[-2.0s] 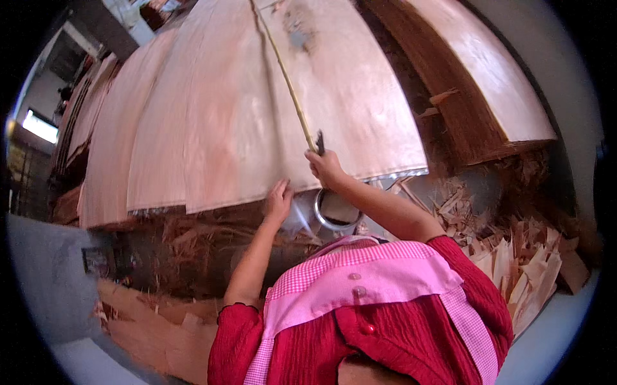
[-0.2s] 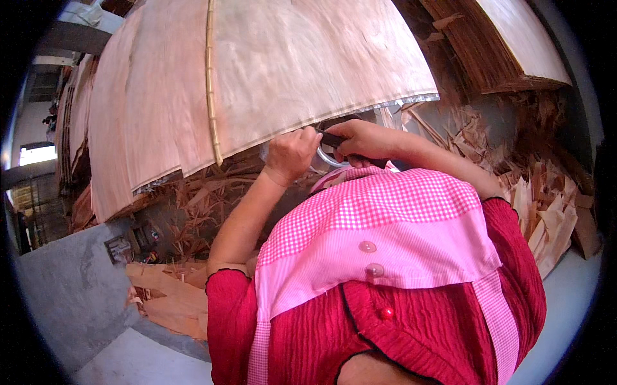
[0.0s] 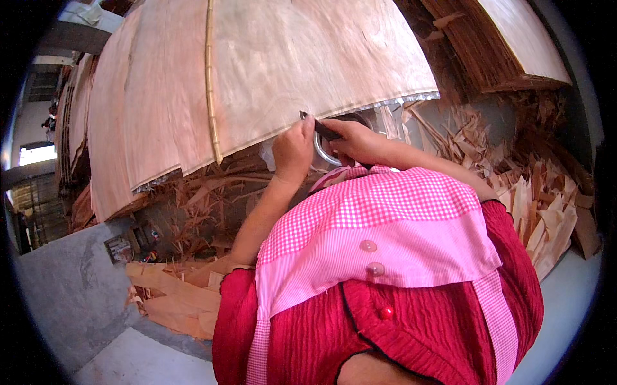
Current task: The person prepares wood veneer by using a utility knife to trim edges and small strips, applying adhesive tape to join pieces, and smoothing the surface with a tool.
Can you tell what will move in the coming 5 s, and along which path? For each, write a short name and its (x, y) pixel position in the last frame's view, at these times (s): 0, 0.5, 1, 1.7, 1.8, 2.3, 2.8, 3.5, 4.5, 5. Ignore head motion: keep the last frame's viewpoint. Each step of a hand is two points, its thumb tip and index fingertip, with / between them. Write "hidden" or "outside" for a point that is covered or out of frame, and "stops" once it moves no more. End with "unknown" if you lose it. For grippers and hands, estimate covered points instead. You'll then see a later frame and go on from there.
black utility knife: (330, 134) (335, 141) (328, 110) (346, 116) (348, 115) (374, 114) (412, 123) (430, 128) (433, 135) (455, 139)
thin metal knife blade: (304, 116) (297, 114) (312, 115) (319, 112) (320, 109) (335, 109) (385, 110) (407, 110) (413, 118) (434, 125)
left hand: (312, 121)/(304, 133) (285, 108)/(285, 109) (299, 108)/(305, 111) (311, 115)/(310, 122) (312, 113)/(311, 119) (335, 107)/(335, 107) (388, 106)/(385, 107) (408, 106)/(407, 107) (414, 115)/(413, 113) (432, 116)/(433, 119)
right hand: (332, 147)/(321, 140) (332, 147)/(318, 137) (320, 116)/(317, 106) (329, 115)/(329, 116) (329, 113)/(330, 115) (380, 122)/(372, 105) (417, 133)/(415, 113) (432, 139)/(432, 119) (435, 144)/(437, 125) (455, 143)/(457, 125)

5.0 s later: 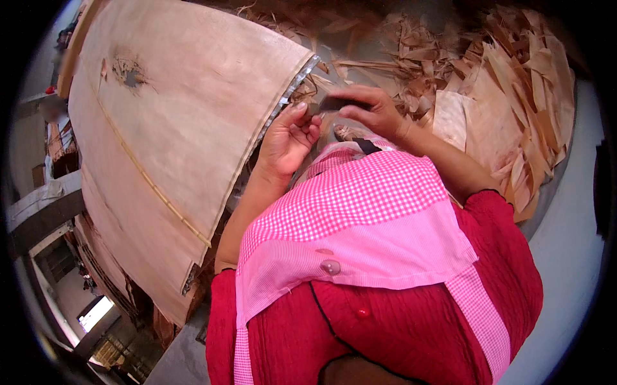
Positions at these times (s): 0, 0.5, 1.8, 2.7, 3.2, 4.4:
black utility knife: (339, 104) (305, 95) (296, 144) (295, 146) (293, 145) (298, 147)
thin metal knife blade: (308, 110) (298, 114) (242, 127) (251, 126) (249, 118) (250, 125)
left hand: (298, 105)/(303, 105) (298, 122)/(298, 116) (236, 126)/(236, 127) (247, 128)/(249, 128) (247, 121)/(253, 120) (236, 120)/(240, 121)
right hand: (340, 109)/(331, 88) (300, 119)/(304, 113) (288, 142)/(285, 148) (286, 143)/(281, 148) (282, 137)/(276, 144) (286, 141)/(280, 145)

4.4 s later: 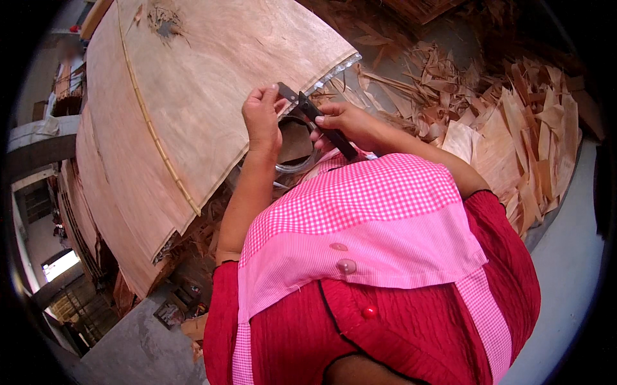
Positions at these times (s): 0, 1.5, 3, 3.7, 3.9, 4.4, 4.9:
black utility knife: (328, 127) (326, 127) (305, 108) (285, 149) (289, 157) (280, 149) (365, 48)
white tape strip: hidden hidden hidden (235, 188) (235, 188) (244, 183) (294, 133)
left hand: (274, 85)/(277, 88) (297, 102)/(283, 87) (275, 105)/(284, 114) (272, 152)/(274, 160) (278, 161)/(275, 169) (300, 169)/(296, 170) (289, 156)/(287, 155)
right hand: (318, 118)/(310, 121) (315, 116)/(308, 120) (303, 109)/(298, 111) (289, 153)/(284, 151) (292, 162)/(288, 160) (268, 157)/(268, 160) (365, 55)/(363, 53)

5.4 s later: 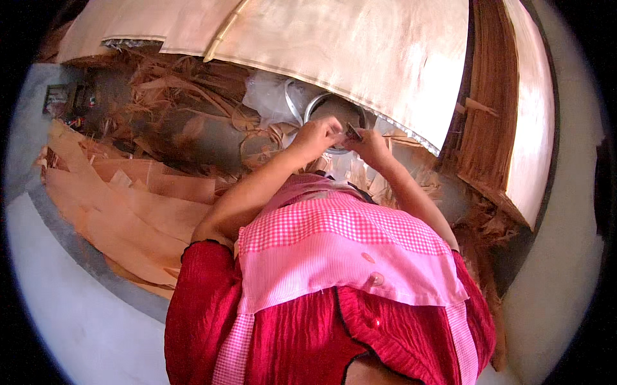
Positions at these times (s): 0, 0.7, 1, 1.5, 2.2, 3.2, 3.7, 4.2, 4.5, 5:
black utility knife: (353, 134) (344, 121) (348, 155) outside (342, 228) (353, 268) (362, 275) (371, 329) (329, 287) (336, 280)
white tape strip: (293, 104) (231, 150) (270, 141) (410, 2) stops
wide orange veneer sheet: hidden hidden hidden hidden hidden (347, 306) (366, 305) (367, 351) (379, 303) (387, 273)
left hand: (337, 132)/(335, 131) (161, 185)/(166, 185) (324, 165)/(316, 160) (356, 260)/(352, 261) (349, 303)/(348, 306) (395, 278)/(384, 291) (397, 305)/(390, 308) (413, 353)/(408, 354) (424, 313)/(418, 315) (369, 303)/(361, 302)
right hand: (346, 141)/(349, 138) (338, 122)/(336, 113) (334, 163)/(321, 155) outside (348, 236)/(347, 231) (358, 274)/(360, 268) (347, 284)/(348, 282) (359, 350)/(358, 345) (325, 297)/(332, 290) (349, 282)/(334, 278)

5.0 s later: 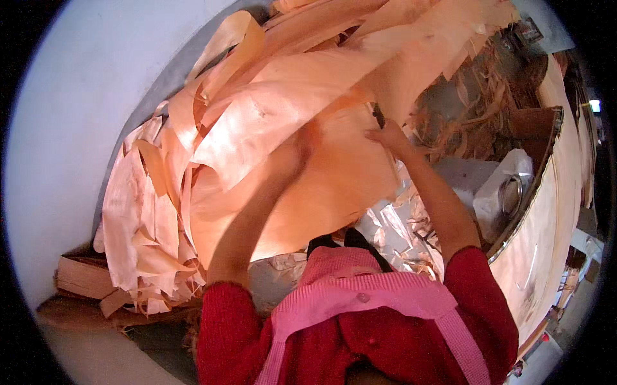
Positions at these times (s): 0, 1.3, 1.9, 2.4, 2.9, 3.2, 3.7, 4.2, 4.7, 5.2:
black utility knife: (379, 117) (423, 151) (452, 163) (515, 162) (529, 312) (518, 356) outside (509, 365) (512, 346) (529, 315)
wide orange veneer sheet: (304, 188) (353, 168) (354, 162) (399, 164) (462, 151) (540, 193) (500, 331) (496, 337) (500, 320) (491, 319)
long veneer strip with dark knot: (323, 77) (314, 30) (290, 17) (301, 37) (301, 37) (301, 37) (301, 37) (301, 37) hidden hidden
left hand: (306, 139)/(307, 129) (377, 99)/(376, 93) (288, 41)/(296, 31) (322, 168)/(323, 142) (221, 203)/(215, 195) (316, 226)/(315, 218) (501, 275)/(518, 263) (516, 310)/(518, 305) (511, 290)/(510, 286) (512, 303)/(513, 301)
right hand: (366, 131)/(371, 116) (408, 170)/(409, 157) (434, 174)/(443, 150) (494, 174)/(500, 156) (587, 188)/(588, 180) unknown

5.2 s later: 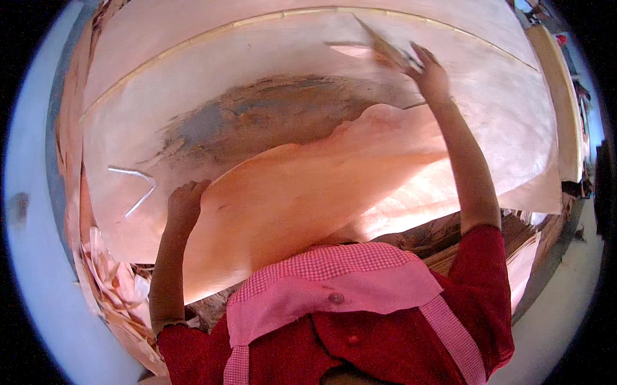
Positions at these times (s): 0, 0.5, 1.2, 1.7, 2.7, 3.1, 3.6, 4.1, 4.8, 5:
black utility knife: (415, 64) (528, 137) (270, 143) (224, 102) (320, 68) (318, 52) (228, 160) (142, 171) (170, 179) (175, 179)
wide orange veneer sheet: (318, 193) (322, 195) (302, 185) (264, 165) (275, 152) (274, 141) (265, 147) (256, 144) (269, 146) (269, 146)
small pointed veneer scrap: (384, 46) (515, 160) (491, 182) stops
left hand: (198, 195)/(205, 185) (209, 206)/(215, 193) (147, 206)/(144, 193) (146, 162)/(141, 155) (140, 165)/(128, 157) (138, 162)/(126, 154) (144, 164)/(138, 159) (144, 170)/(139, 165) (152, 166)/(146, 158) (159, 159)/(149, 156)
right hand: (410, 64)/(416, 50) (522, 138)/(531, 128) (264, 145)/(261, 136) (223, 106)/(218, 96) (322, 72)/(319, 61) (314, 62)/(322, 51) (215, 154)/(217, 151) (144, 172)/(142, 167) (178, 187)/(174, 179) (187, 185)/(183, 177)

